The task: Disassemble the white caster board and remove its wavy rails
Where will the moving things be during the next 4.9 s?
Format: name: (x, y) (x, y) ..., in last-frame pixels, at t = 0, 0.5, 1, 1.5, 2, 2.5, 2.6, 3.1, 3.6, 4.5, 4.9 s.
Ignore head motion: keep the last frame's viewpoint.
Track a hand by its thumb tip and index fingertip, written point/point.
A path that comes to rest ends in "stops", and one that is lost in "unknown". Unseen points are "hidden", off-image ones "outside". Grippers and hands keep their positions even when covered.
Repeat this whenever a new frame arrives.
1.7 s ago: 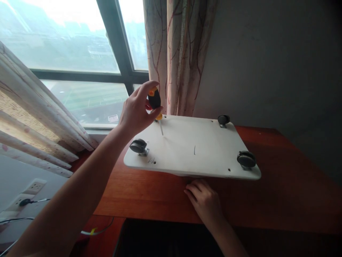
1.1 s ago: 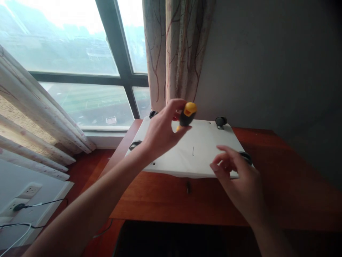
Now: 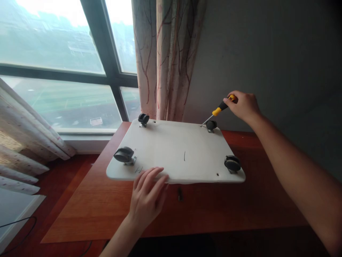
yellow and black screwdriver: (219, 110) (216, 110) (215, 108) (212, 107) stops
right hand: (224, 99)/(226, 98) (219, 103)/(219, 100) (216, 96)/(224, 97) (213, 99)/(212, 94) (208, 98)/(211, 91) (211, 101)/(212, 94) (211, 98)/(216, 98) (212, 98)/(217, 98) (212, 96)/(219, 99) (212, 99)/(218, 97) (211, 102)/(214, 95)

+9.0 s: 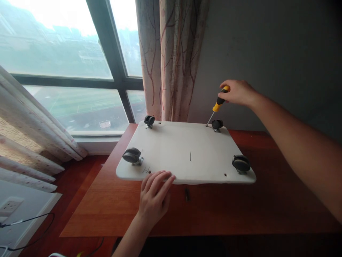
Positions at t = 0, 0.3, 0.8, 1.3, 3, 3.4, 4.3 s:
yellow and black screwdriver: (217, 105) (220, 104) (223, 100) (226, 101) (257, 146) (254, 192) (230, 213)
metal screw: (207, 125) (207, 125) (207, 125) (209, 126) (187, 182) (178, 193) hidden
left hand: (165, 187)/(176, 178) (165, 187)/(176, 178) (165, 187)/(175, 178) (165, 187)/(175, 178) (188, 185)/(192, 181) (177, 203)/(184, 200) (182, 201)/(187, 197)
right hand: (218, 96)/(219, 89) (222, 95)/(223, 85) (226, 88)/(228, 81) (229, 87)/(234, 81) (273, 141)/(267, 118) (279, 182)/(275, 176) (243, 217)/(235, 208)

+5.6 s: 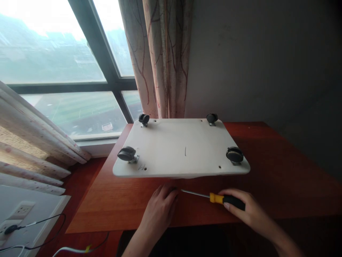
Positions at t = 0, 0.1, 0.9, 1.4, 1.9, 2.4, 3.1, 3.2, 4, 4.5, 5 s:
yellow and black screwdriver: (216, 198) (213, 199) (203, 199) stops
white caster board: (180, 146) (180, 146) (180, 146) (180, 146) (180, 146) (180, 146) (180, 146) (180, 146) (181, 147) (183, 132) (185, 146)
bunch of dark screws: (177, 191) (174, 191) (165, 194) (165, 194) (165, 193) (165, 194) (163, 197) stops
left hand: (173, 198)/(179, 193) (171, 199)/(178, 195) (162, 201)/(169, 196) (162, 201)/(169, 196) (162, 202)/(169, 196) (162, 203)/(169, 197) (133, 190)/(136, 186) (126, 185)/(129, 184) (132, 146)/(131, 148) (118, 147)/(118, 139) (125, 145)/(127, 136)
right hand: (224, 202)/(218, 195) (221, 202)/(216, 195) (211, 204)/(205, 195) (210, 201)/(204, 195) (211, 202)/(204, 193) (213, 203)/(206, 193) (241, 190)/(236, 189) (247, 180)/(241, 180) (228, 145)/(225, 143) (241, 142)/(242, 134) (237, 140)/(233, 132)

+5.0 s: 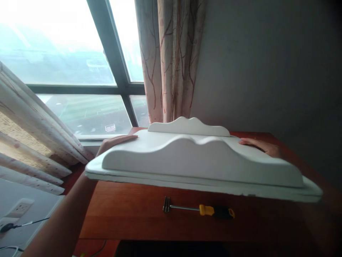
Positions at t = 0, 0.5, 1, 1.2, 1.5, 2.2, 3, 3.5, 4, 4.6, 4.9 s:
white wavy rail: (199, 162) (199, 162) (199, 162) (199, 162) (199, 162) (199, 162) (189, 176) (188, 176) (188, 175) (187, 171) (188, 164)
left hand: (133, 148)/(135, 139) (137, 148)/(142, 142) (138, 151)/(144, 143) (137, 150)/(144, 142) (119, 165)/(126, 160) (165, 187)/(168, 182) (158, 213)/(164, 199) (136, 180)/(136, 170) (138, 177)/(138, 170) (133, 170)/(133, 163) (140, 164)/(142, 157)
right hand: (246, 151)/(242, 142) (239, 151)/(232, 141) (232, 152)/(227, 143) (231, 153)/(226, 144) (244, 154)/(237, 146) (234, 184)/(229, 172) (239, 185)/(235, 173) (240, 184)/(236, 174) (240, 181)/(237, 172) (241, 181)/(238, 171) (238, 173)/(236, 163)

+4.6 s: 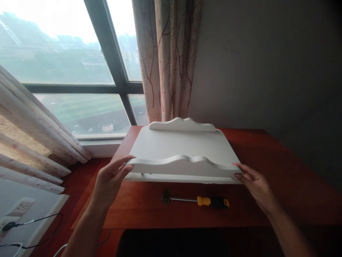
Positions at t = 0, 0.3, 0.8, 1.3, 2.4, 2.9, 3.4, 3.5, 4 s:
white wavy rail: (185, 166) (186, 160) (186, 159) (185, 161) stops
white wavy rail: (182, 125) (182, 125) (182, 125) (182, 125) (183, 125) (184, 119) (185, 133) (185, 136) (185, 139)
left hand: (134, 165)/(134, 159) (141, 160)/(142, 153) (143, 157)/(145, 152) (142, 160)/(146, 154) (155, 125)/(153, 124) (151, 120)/(150, 117) (152, 133)/(152, 129) (151, 134)/(152, 130) (136, 140)/(136, 136)
right hand: (235, 174)/(232, 165) (232, 166)/(230, 158) (228, 163)/(222, 158) (229, 165)/(222, 160) (211, 128)/(211, 126) (214, 124)/(212, 120) (218, 137)/(215, 134) (219, 140)/(216, 137) (237, 150)/(233, 145)

